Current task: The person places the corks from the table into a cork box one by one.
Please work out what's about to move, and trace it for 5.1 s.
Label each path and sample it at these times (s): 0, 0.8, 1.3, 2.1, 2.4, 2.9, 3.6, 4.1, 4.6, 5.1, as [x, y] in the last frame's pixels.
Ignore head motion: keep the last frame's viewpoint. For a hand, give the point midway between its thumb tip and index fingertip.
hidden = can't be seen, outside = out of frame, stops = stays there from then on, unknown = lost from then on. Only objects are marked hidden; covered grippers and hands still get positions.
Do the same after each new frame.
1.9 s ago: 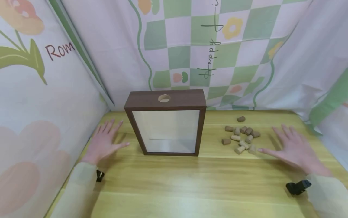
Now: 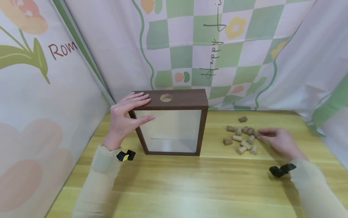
brown cork: [257, 134] [259, 129] [253, 120] [228, 99] [214, 89] [186, 86] [167, 95] [177, 140] stops
right hand: [265, 133] [268, 130] [263, 120] [239, 100] [227, 90] [197, 87] [178, 93] [181, 92] [206, 86] [235, 93]

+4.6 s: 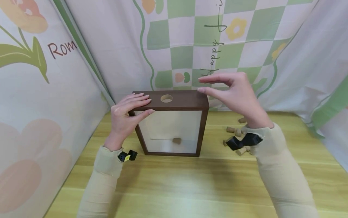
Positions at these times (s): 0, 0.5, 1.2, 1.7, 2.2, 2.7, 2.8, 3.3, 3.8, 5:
brown cork: [225, 143] [225, 143] [225, 143] [227, 143] [227, 142] [226, 142] [226, 141] [227, 130] [230, 115] [201, 87]
right hand: [207, 86] [235, 94] [238, 129] [236, 142] [235, 141] [235, 141] [235, 140] [236, 132] [241, 117] [212, 89]

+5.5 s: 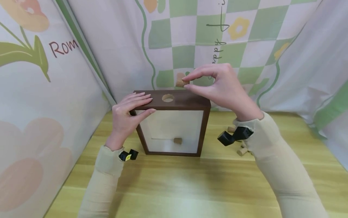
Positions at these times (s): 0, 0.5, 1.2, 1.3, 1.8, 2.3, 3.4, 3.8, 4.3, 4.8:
brown cork: [182, 83] [169, 91] [176, 150] stops
right hand: [193, 85] [180, 90] [187, 88] [194, 88] [229, 91] [255, 100] [266, 131] [262, 137] [260, 138] [260, 139]

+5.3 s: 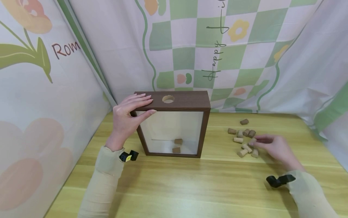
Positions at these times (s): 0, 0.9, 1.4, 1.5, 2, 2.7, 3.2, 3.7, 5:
tan cork: [252, 142] [252, 136] [246, 124] [244, 122] [233, 103] [191, 89] [171, 92] [171, 144] [171, 144]
right hand: [260, 140] [261, 134] [256, 122] [254, 119] [244, 101] [202, 87] [181, 89] [179, 93] [245, 105]

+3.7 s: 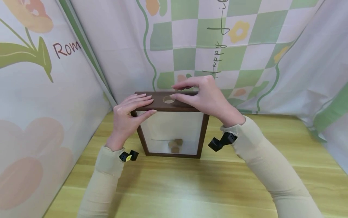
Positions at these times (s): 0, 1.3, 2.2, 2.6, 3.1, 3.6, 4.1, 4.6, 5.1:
light tan cork: [255, 154] [255, 154] [255, 154] [255, 154] [255, 154] [256, 155] [256, 156] [248, 142] [234, 111]
right hand: [180, 93] [245, 106] [264, 141] [263, 147] [263, 149] [262, 150] [263, 153] [259, 138] [244, 110]

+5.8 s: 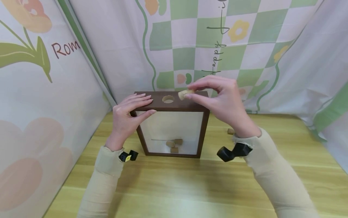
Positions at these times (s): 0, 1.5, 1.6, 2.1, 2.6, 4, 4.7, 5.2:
light tan cork: [185, 94] [153, 145] stops
right hand: [196, 94] [194, 91] [200, 91] [235, 93] [251, 108] [254, 145] stops

